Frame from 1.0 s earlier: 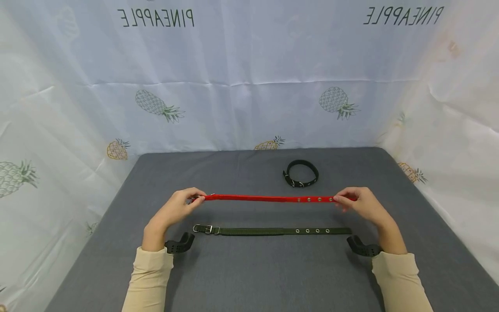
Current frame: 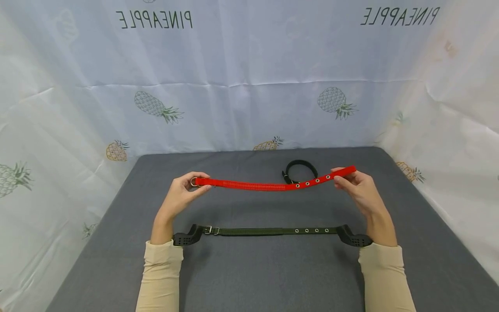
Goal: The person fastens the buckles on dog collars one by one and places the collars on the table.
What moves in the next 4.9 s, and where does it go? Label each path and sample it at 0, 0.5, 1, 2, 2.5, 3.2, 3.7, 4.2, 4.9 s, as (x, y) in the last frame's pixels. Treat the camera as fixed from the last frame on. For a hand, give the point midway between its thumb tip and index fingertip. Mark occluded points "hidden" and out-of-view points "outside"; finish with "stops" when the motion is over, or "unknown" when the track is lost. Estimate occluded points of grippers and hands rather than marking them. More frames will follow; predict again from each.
red dog collar: (271, 187) (271, 190) (266, 198) (272, 211) stops
left hand: (208, 185) (218, 177) (228, 177) (244, 184) (255, 193) (259, 198) (262, 203) stops
right hand: (336, 176) (326, 171) (302, 172) (281, 189) (280, 194) (280, 200) (280, 204) stops

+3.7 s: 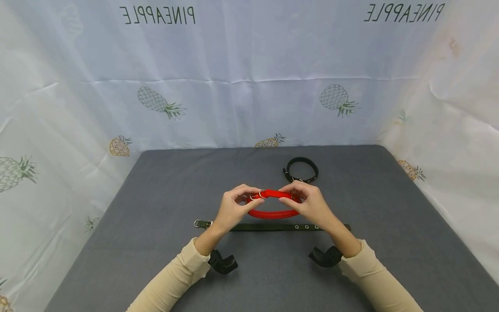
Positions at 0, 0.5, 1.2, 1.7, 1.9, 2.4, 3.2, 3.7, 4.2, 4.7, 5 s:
left hand: (263, 199) (263, 200) (265, 198) (267, 200) (267, 201) (268, 204) (270, 206) (271, 207) (274, 200) (275, 193) (272, 199)
right hand: (280, 200) (277, 202) (277, 202) (278, 203) (279, 204) (281, 206) (278, 207) (274, 209) (269, 206) (267, 201) (270, 200)

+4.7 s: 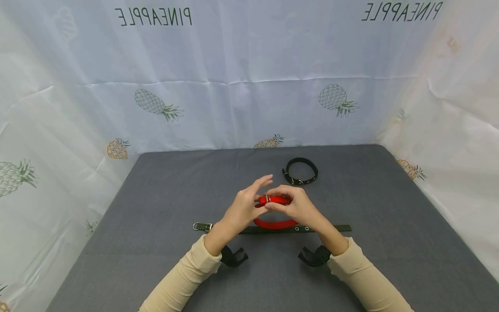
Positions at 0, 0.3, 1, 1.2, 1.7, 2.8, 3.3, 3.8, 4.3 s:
red dog collar: (275, 212) (276, 211) (274, 208) (273, 207) (272, 209) (274, 204) (273, 203) (267, 201) (266, 204)
left hand: (273, 195) (271, 201) (267, 200) (267, 199) (266, 197) (253, 189) (254, 187) (260, 194) (263, 199)
right hand: (266, 203) (269, 202) (268, 200) (267, 199) (268, 199) (276, 198) (273, 197) (268, 195) (265, 196)

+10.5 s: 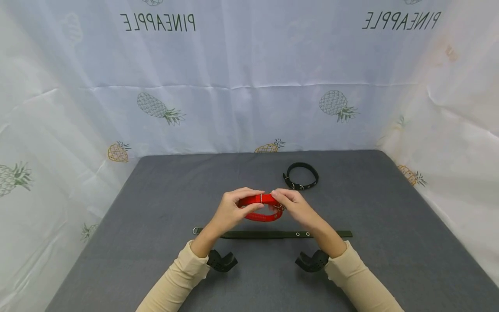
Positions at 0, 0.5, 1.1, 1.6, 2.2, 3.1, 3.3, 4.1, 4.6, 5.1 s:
red dog collar: (260, 207) (259, 207) (258, 203) (255, 199) (256, 199) (257, 181) (257, 175) stops
left hand: (264, 203) (262, 203) (257, 195) (251, 190) (251, 193) (229, 179) (228, 178) (229, 180) (228, 189) (226, 195)
right hand: (270, 201) (270, 206) (273, 199) (276, 200) (276, 202) (269, 183) (267, 178) (263, 176) (260, 179) (257, 184)

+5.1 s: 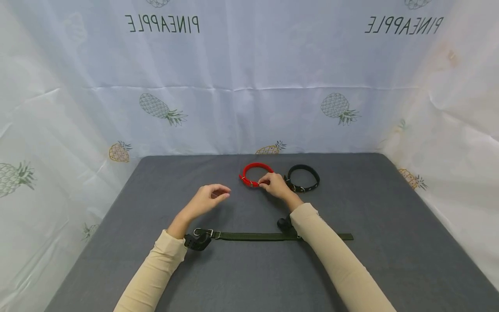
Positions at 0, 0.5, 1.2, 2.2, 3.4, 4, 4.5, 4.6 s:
olive green dog collar: (274, 237) (274, 237) (274, 237) (274, 237) (274, 232) (273, 220) (273, 204) (274, 200)
left hand: (228, 196) (227, 196) (220, 204) (212, 232) (208, 236) (206, 219) (205, 208) (206, 206)
right hand: (258, 186) (259, 188) (276, 190) (331, 232) (338, 233) (338, 219) (342, 209) (342, 206)

